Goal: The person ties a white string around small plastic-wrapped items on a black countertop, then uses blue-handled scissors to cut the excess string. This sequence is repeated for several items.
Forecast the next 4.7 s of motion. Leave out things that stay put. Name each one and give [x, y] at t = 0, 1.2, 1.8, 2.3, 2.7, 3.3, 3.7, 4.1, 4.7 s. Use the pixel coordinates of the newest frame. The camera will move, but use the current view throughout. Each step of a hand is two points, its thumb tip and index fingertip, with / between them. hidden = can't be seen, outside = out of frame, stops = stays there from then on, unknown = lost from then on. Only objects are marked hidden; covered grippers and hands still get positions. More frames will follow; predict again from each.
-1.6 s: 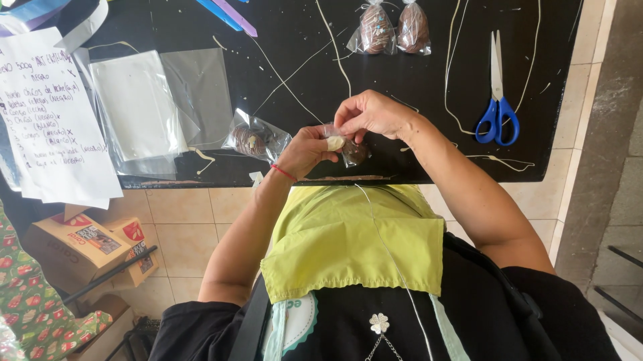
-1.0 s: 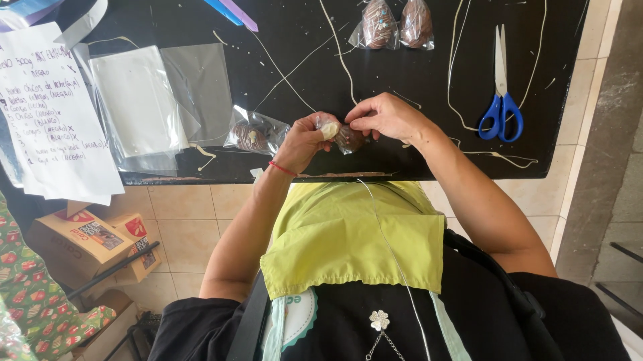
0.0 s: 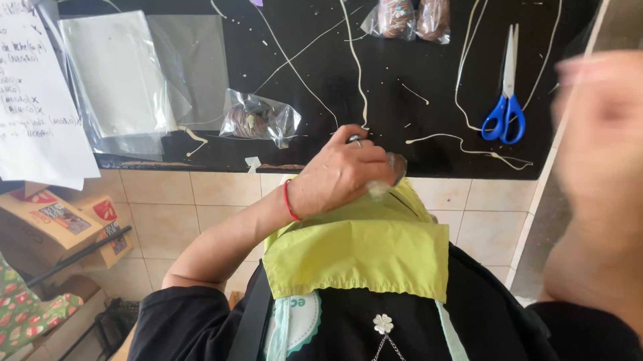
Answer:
chocolate egg in clear plastic bag: [392, 168] [393, 100] [388, 78] [390, 133] [394, 148] [371, 114] [378, 93] [376, 92] [372, 92]
thin white ribbon string: hidden hidden [368, 111] [381, 115] [379, 117] [376, 119] [391, 108] [388, 101] [389, 93]
left hand: [369, 162]/[384, 178] [386, 108]/[388, 99] [377, 94]/[375, 90] [390, 135]/[388, 127] [385, 155]/[387, 146] [361, 133]/[367, 121] [361, 128]/[364, 108] [362, 128]/[364, 109] [364, 116]/[362, 114]

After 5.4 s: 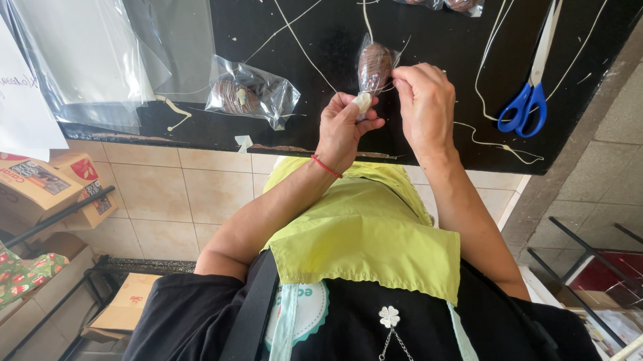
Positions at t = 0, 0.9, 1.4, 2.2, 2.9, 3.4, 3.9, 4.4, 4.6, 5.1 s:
chocolate egg in clear plastic bag: [374, 69] [370, 65] [370, 63] [365, 57] [370, 103] [365, 101] [348, 61] [339, 59] [339, 58] [334, 59]
thin white ribbon string: [388, 86] [384, 86] [342, 37] [348, 81] [352, 86] [356, 89] [351, 103] [357, 101] [337, 95] [334, 94]
left hand: [363, 99]/[356, 106] [365, 97]/[359, 99] [362, 96]/[356, 98] [360, 94]/[347, 99] [349, 122]/[353, 115] [359, 118]/[351, 114] [345, 88]/[334, 92] [339, 98]/[330, 91] [339, 100]/[329, 91] [334, 98]/[326, 92]
right hand: [399, 78]/[394, 76] [400, 91]/[394, 89] [391, 109]/[393, 106] [368, 71]/[356, 70] [360, 97]/[362, 110] [359, 81]/[364, 77] [354, 101]/[352, 103] [338, 96]/[354, 81] [335, 97]/[333, 94] [338, 95]/[332, 90]

